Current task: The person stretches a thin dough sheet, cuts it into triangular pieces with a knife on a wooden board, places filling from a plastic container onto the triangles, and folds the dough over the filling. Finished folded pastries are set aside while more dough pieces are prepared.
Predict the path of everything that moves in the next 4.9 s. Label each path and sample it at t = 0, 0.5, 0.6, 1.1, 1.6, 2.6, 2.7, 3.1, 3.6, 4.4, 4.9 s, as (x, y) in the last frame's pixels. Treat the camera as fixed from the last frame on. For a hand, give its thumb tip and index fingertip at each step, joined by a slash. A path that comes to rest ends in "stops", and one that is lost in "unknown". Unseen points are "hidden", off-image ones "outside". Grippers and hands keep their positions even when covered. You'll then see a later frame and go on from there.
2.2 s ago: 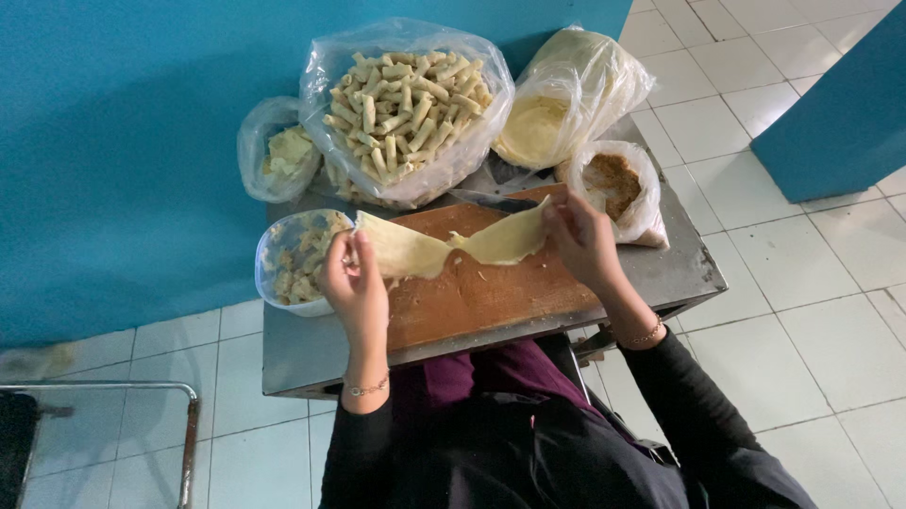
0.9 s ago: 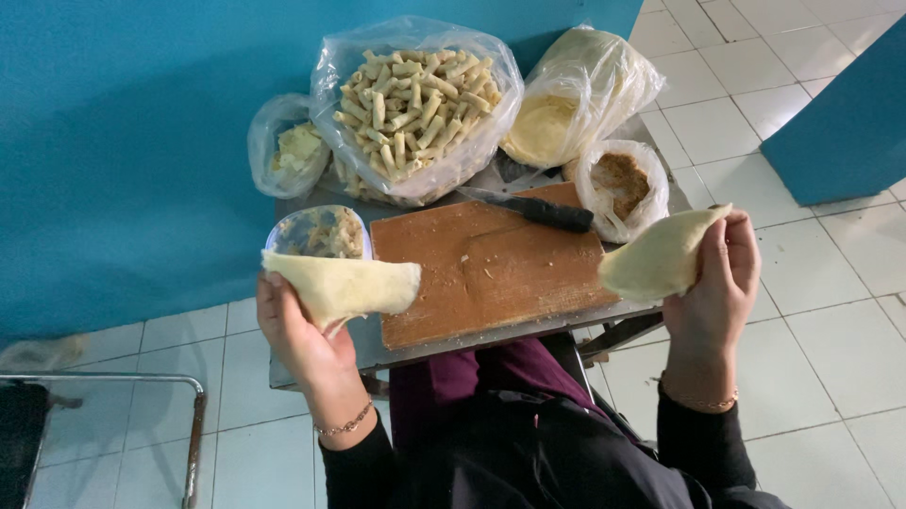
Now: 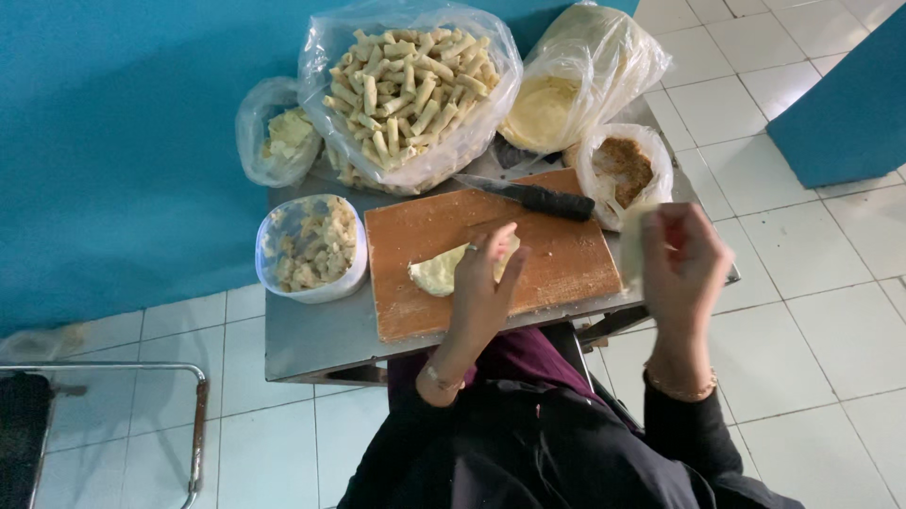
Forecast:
stack of thin dough sheets: (446, 269) (457, 246) (453, 243) (469, 265) stops
black-handled knife: (529, 197) (529, 197) (529, 197) (529, 197) (529, 197) (529, 197) (529, 197) (529, 197) (527, 196) (510, 262) (511, 272)
left hand: (522, 252)/(512, 230) (434, 251)/(443, 213) (426, 248)/(436, 210) (435, 264)/(420, 233) (434, 273)/(422, 241) (452, 274)/(439, 255) (451, 274)/(439, 255) (447, 263)/(437, 246) (446, 266)/(433, 246) (431, 251)/(441, 216) (449, 273)/(472, 238)
right hand: (651, 214)/(648, 214) (509, 239)/(503, 204) (497, 236)/(492, 206) (503, 253)/(512, 215) (503, 255)/(508, 223) (504, 250)/(512, 225) (501, 248)/(512, 222) (503, 234)/(516, 194) (540, 221)/(539, 183) (538, 287)/(525, 240) (532, 297)/(512, 261)

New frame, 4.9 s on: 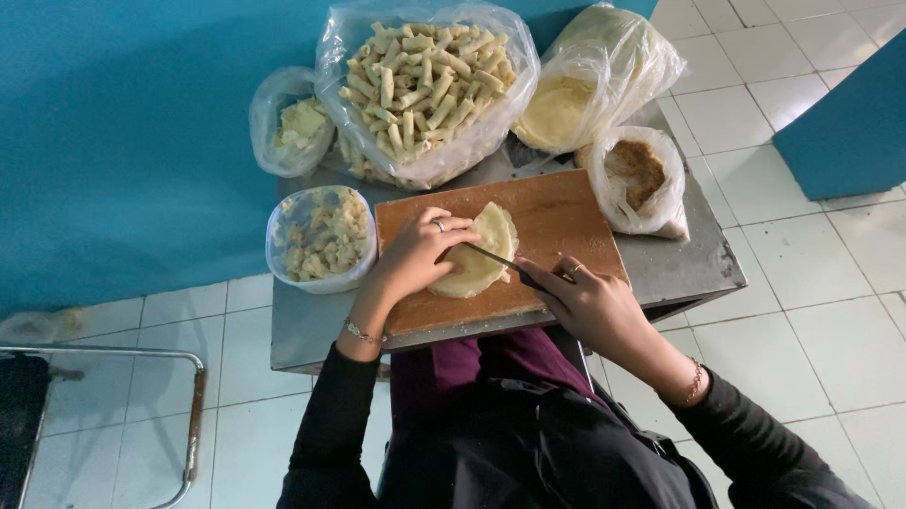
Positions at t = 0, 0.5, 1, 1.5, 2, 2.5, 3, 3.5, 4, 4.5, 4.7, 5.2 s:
stack of thin dough sheets: (478, 257) (479, 257) (474, 256) (473, 255) (473, 255) (473, 255) (478, 249) (479, 246) (478, 265) (446, 276) (471, 288) (482, 284)
black-handled knife: (521, 270) (513, 272) (512, 272) (506, 269) (526, 278) (552, 295) (618, 296) (529, 192) (545, 199) stops
left hand: (454, 270)/(478, 237) (464, 277)/(489, 245) (459, 282)/(485, 247) (458, 282)/(487, 245) (457, 280)/(484, 245) (458, 280)/(484, 244) (461, 259)/(467, 222) (466, 271)/(441, 253) (469, 271)/(454, 260) (438, 272)/(429, 253) (453, 278)/(451, 261) (468, 285)/(467, 260)
right hand: (538, 297)/(519, 260) (536, 304)/(511, 259) (531, 300)/(509, 260) (531, 302)/(509, 261) (540, 307)/(525, 266) (567, 324)/(550, 280) (639, 319)/(622, 276) (525, 233)/(503, 212) (488, 248)/(470, 226) (502, 267)/(488, 244) (487, 283)/(475, 262) (490, 276)/(482, 255)

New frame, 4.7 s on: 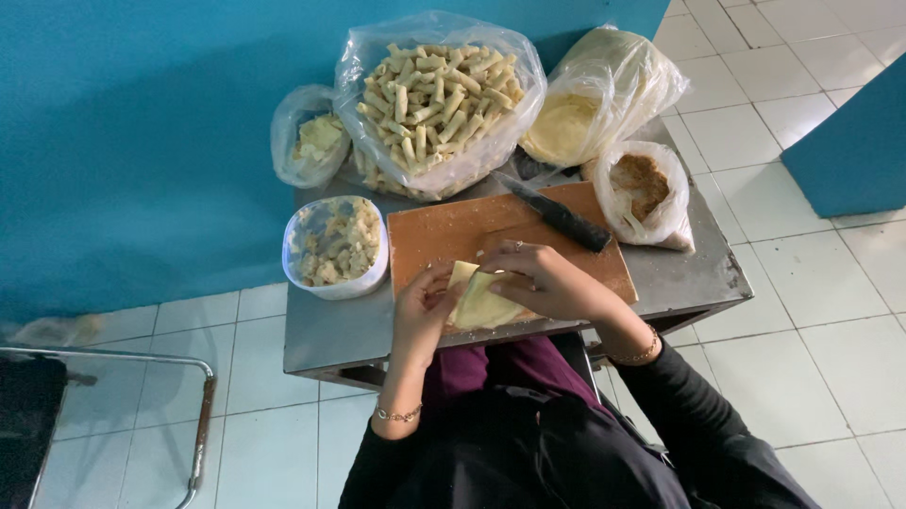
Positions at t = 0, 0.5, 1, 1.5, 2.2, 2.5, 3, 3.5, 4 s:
stack of thin dough sheets: (478, 298) (489, 294) (478, 284) (478, 285) (476, 284) (478, 285) (478, 284) (469, 281) (466, 280)
right hand: (495, 292)/(483, 273) (497, 286)/(490, 265) (568, 87)/(608, 28) (564, 178)/(556, 176) (521, 140)/(530, 137) (518, 164)/(507, 157) (629, 144)/(597, 111) (569, 170)/(571, 171) (544, 180)/(580, 181)

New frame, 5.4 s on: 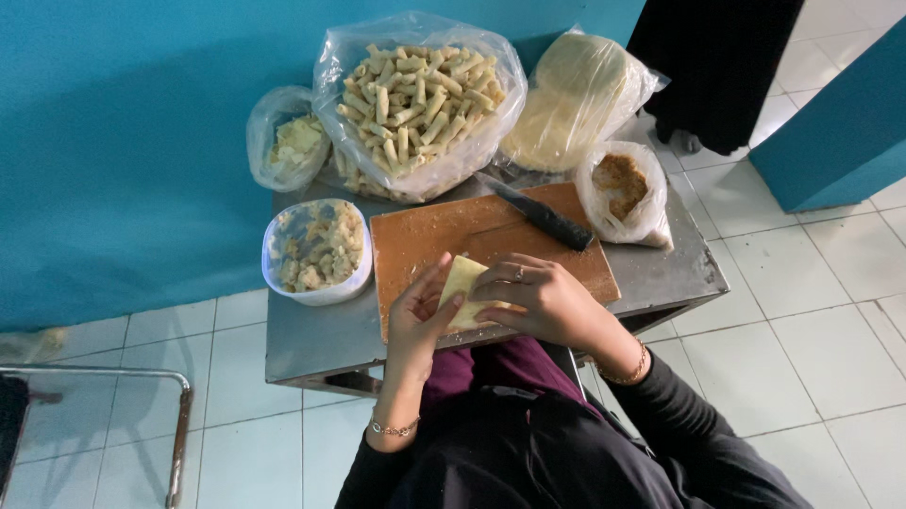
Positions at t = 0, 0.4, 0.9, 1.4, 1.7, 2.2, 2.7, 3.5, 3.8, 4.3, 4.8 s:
stack of thin dough sheets: (464, 291) (477, 297) (479, 302) (473, 301) (468, 301) (416, 286) (465, 292) (468, 301) (459, 313) (371, 286) (418, 290)
triangular dough piece: hidden hidden hidden (499, 271) (553, 231) (480, 286) hidden hidden (482, 279) stops
triangular dough piece: hidden hidden hidden hidden hidden hidden hidden (483, 284) (514, 275) (430, 282) (423, 285)
left hand: (461, 298)/(445, 256) (494, 332)/(457, 261) (496, 327)/(468, 267) (477, 312)/(463, 271) (462, 311)/(448, 274) (413, 293)/(395, 268) (475, 309)/(465, 273) (475, 317)/(467, 281) (457, 312)/(452, 289) (364, 291)/(346, 266) (419, 299)/(404, 269)
right hand: (481, 320)/(473, 296) (503, 327)/(495, 307) (508, 312)/(504, 302) (523, 271)/(514, 277) (582, 233)/(575, 237) (497, 306)/(492, 297) (481, 320)/(483, 296) (501, 301)/(496, 296) (541, 259)/(530, 263) (435, 306)/(433, 299) (474, 293)/(469, 282)

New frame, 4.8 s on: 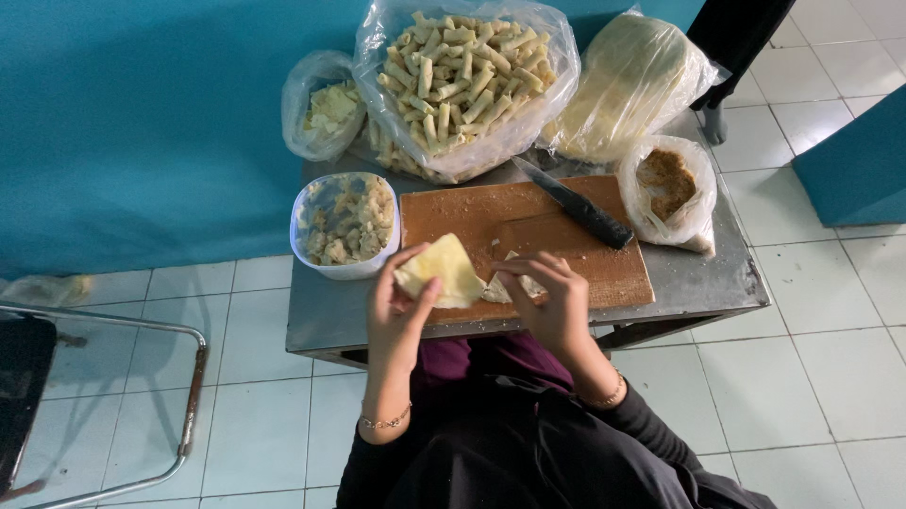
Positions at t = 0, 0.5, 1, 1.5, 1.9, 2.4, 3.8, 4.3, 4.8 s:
stack of thin dough sheets: (440, 273) (480, 288) (481, 288) (475, 286) (478, 288) (479, 284) (467, 284) (498, 282) (490, 287)
left hand: (441, 282)/(429, 250) (495, 305)/(486, 264) (504, 308)/(489, 267) (493, 297)/(480, 266) (501, 305)/(488, 271) (484, 298)/(477, 261) (460, 291)/(447, 259) (496, 297)/(493, 260) (483, 299)/(484, 258)
right hand: (497, 281)/(493, 270) (508, 308)/(504, 292) (509, 303)/(502, 292) (501, 311)/(498, 293) (508, 312)/(502, 302) (505, 291)/(503, 285) (597, 294)/(599, 285) (522, 312)/(528, 285) (521, 279)/(519, 274)

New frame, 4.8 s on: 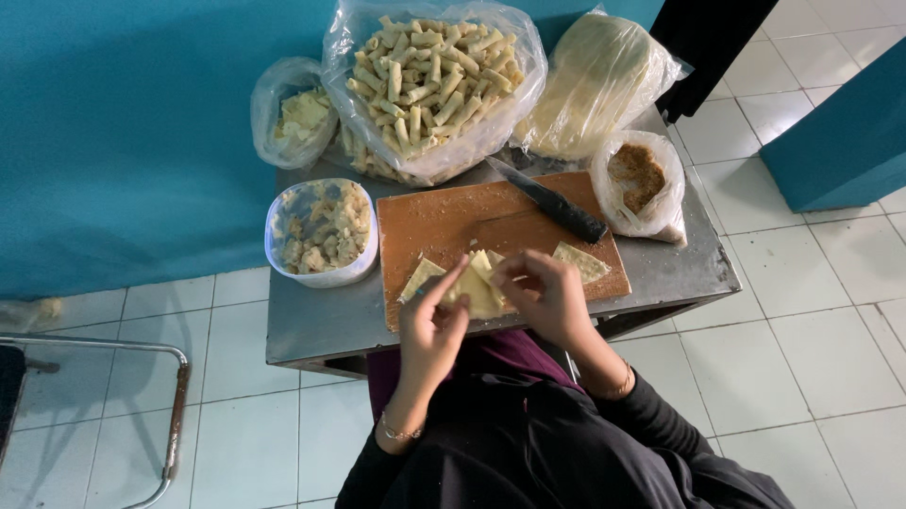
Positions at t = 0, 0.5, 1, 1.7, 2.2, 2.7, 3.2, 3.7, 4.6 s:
stack of thin dough sheets: (473, 287) (386, 266) (448, 275) (454, 282) (462, 285) (449, 283) (447, 281) (444, 281) (454, 286)
black-handled knife: (549, 199) (549, 199) (549, 199) (549, 199) (549, 199) (549, 199) (535, 190) (497, 172) (511, 169)
triangular dough piece: (494, 267) (430, 218) (437, 224) stops
left hand: (467, 300)/(465, 258) (374, 275)/(357, 244) (455, 294)/(443, 255) (474, 297)/(457, 256) (454, 295)/(443, 264) (443, 291)/(429, 261) (439, 289)/(427, 260) (438, 287)/(426, 259) (450, 293)/(439, 263)
right hand: (502, 278)/(500, 273) (436, 235)/(437, 228) (462, 302)/(468, 273) (482, 291)/(474, 278) (540, 223)/(527, 227) (514, 234)/(515, 222) (557, 213)/(539, 178) (524, 175)/(496, 160) (541, 234)/(527, 204)

